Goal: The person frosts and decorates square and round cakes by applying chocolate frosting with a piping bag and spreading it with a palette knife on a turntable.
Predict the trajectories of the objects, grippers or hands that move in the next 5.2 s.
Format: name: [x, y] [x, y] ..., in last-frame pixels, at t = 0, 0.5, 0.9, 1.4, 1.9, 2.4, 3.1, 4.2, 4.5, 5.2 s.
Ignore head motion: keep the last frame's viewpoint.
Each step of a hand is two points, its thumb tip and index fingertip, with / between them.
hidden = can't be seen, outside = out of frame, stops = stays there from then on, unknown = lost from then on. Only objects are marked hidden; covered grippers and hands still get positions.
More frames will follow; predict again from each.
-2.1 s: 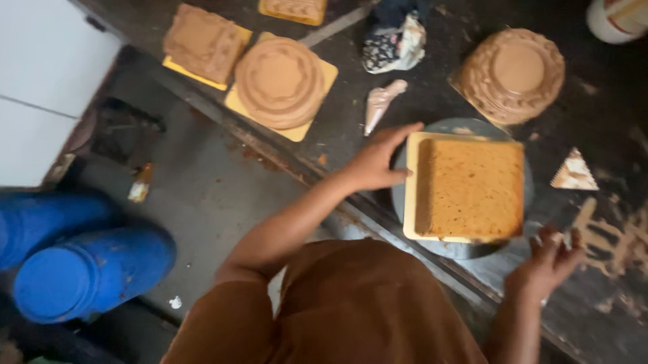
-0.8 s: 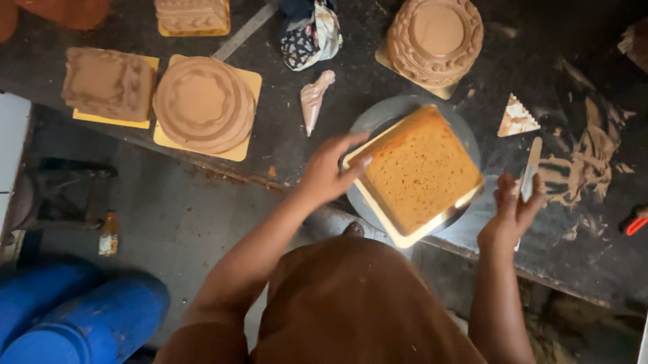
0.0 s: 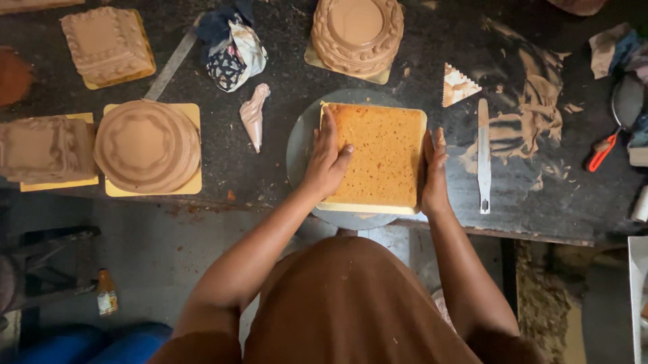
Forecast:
square sponge cake on gold board: [373, 158] [371, 156] [371, 144] [362, 142] [360, 149] [370, 153] [355, 131] [350, 160] [334, 160] [334, 160]
round grey cake turntable: [358, 159] [353, 159] [355, 160] [352, 156] [347, 158] [353, 160] [332, 154] stops
dark floral cloth: [232, 51] [232, 51] [232, 51] [232, 51] [232, 51] [232, 51] [232, 51] [232, 51] [232, 51] [214, 38]
left hand: [350, 147]/[324, 110] [344, 158]/[307, 129] [313, 133]/[317, 112] [301, 168]/[305, 141] [299, 142]/[296, 123] [307, 238]/[296, 231] [321, 118]/[297, 87] [334, 174]/[308, 125] [299, 176]/[276, 128] [189, 60]/[178, 51]
right hand: [446, 156]/[440, 130] [466, 126]/[457, 107] [450, 159]/[452, 136] [438, 123]/[440, 101] [446, 129]/[444, 107] [453, 138]/[454, 118] [416, 134]/[430, 105] [437, 188]/[431, 174] [418, 234]/[435, 216] [417, 254]/[434, 237]

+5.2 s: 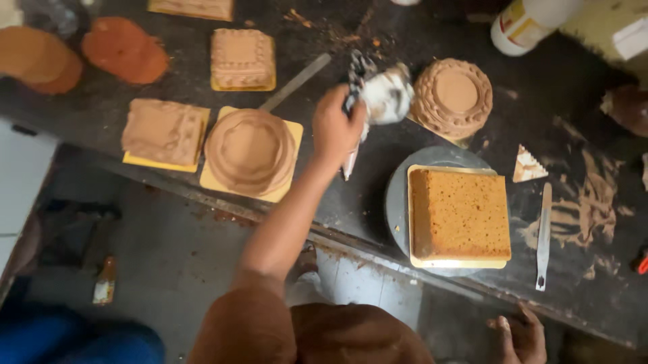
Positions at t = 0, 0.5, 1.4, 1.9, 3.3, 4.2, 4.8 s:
dark floral cloth: [378, 93] [398, 319] [257, 306] [301, 298] [363, 192] [357, 195] [357, 195]
steel palette knife with frosted tip: [544, 237] [544, 237] [544, 237] [544, 237] [534, 235] [441, 107] outside
left hand: [360, 105]/[352, 97] [383, 321]/[377, 291] [255, 289]/[266, 289] [297, 296]/[307, 295] [372, 182]/[352, 170] [233, 176]/[310, 227] [222, 167]/[277, 174]
right hand: [501, 321]/[520, 306] [363, 304]/[365, 268] [235, 355]/[238, 325] [319, 362]/[323, 356] [514, 256]/[522, 260] [440, 173]/[456, 147] [397, 25]/[405, 24]

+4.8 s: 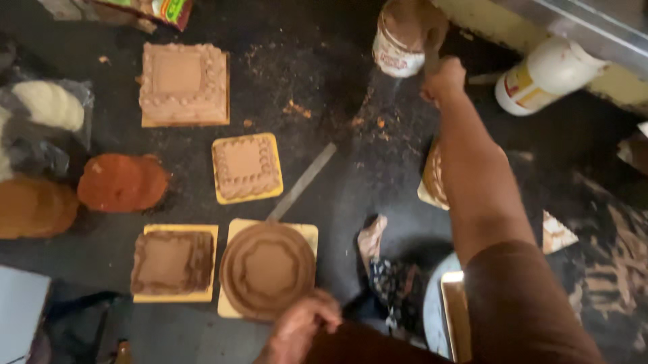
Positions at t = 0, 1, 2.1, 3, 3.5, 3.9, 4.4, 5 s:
steel palette knife with frosted tip: [432, 53] [428, 46] [453, 113] outside outside [566, 270] [456, 75] [411, 47]
left hand: [273, 341]/[332, 322] [292, 314]/[297, 288] [306, 289]/[346, 280] outside outside [368, 343]/[390, 329] [273, 314]/[304, 293] [272, 303]/[294, 286]
right hand: [426, 77]/[434, 74] [411, 60]/[424, 48] [465, 142]/[465, 125] outside outside [590, 334]/[599, 299] [477, 109]/[482, 100] [408, 59]/[409, 54]

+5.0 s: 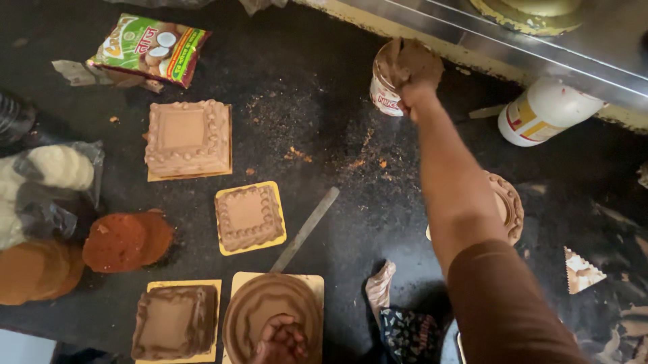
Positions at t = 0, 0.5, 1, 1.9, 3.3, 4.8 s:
steel palette knife with frosted tip: [402, 77] [411, 84] [403, 87] [463, 150] outside outside
left hand: [264, 346]/[289, 325] [260, 345]/[291, 325] [266, 333]/[294, 317] [290, 345]/[329, 332] outside [420, 350]/[416, 342]
right hand: [399, 88]/[400, 84] [405, 96]/[415, 93] [401, 103]/[408, 99] [485, 186]/[479, 172] outside outside

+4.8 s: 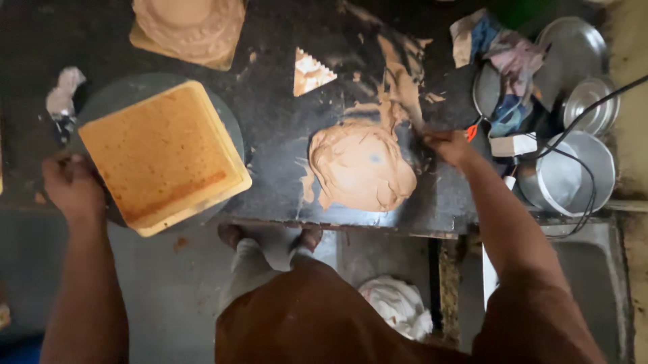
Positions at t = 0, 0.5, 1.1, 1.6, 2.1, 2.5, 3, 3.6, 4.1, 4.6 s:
steel palette knife with frosted tip: [413, 116] [396, 166] [311, 160] [311, 178] [367, 187] [348, 143] [332, 171] [385, 188] [272, 163] [278, 201]
left hand: [75, 162]/[69, 155] [75, 165]/[70, 161] [37, 138]/[26, 131] [50, 129]/[37, 120] [36, 125]/[22, 117] [58, 142]/[50, 136] [62, 136]/[51, 128] [37, 134]/[22, 127] [49, 128]/[69, 139] [18, 133]/[45, 142]
right hand: [425, 144]/[425, 139] [405, 185]/[403, 169] [322, 203]/[330, 192] [320, 199]/[326, 199] [353, 207]/[355, 201] [364, 187]/[365, 185] [340, 199]/[346, 186] [378, 209]/[379, 207] [273, 205]/[282, 175] [297, 232]/[292, 210]

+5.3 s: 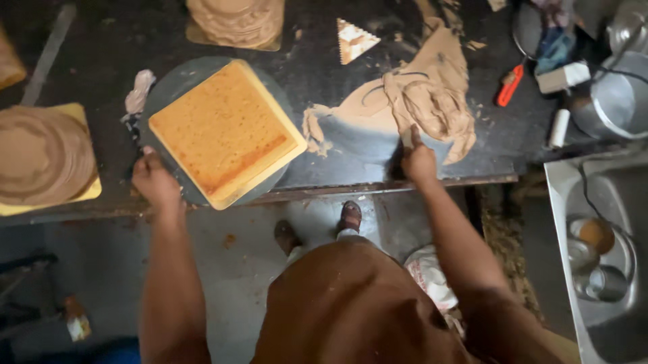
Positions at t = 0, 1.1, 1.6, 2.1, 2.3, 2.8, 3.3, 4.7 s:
steel palette knife with frosted tip: [401, 116] [396, 125] [404, 91] [450, 139] [347, 119] [394, 123] [354, 107] [390, 127]
left hand: [148, 149]/[163, 163] [157, 150]/[156, 150] [358, 175]/[352, 174] [376, 206]/[378, 200] [342, 183]/[347, 186] [354, 178]/[352, 173] [323, 171]/[317, 165] [357, 177]/[359, 166]
right hand: [407, 152]/[412, 124] [404, 158]/[400, 161] [372, 150]/[371, 148] [433, 119]/[431, 113] [411, 148]/[408, 144] [381, 170]/[376, 144] [382, 165]/[331, 138] [401, 157]/[404, 133]

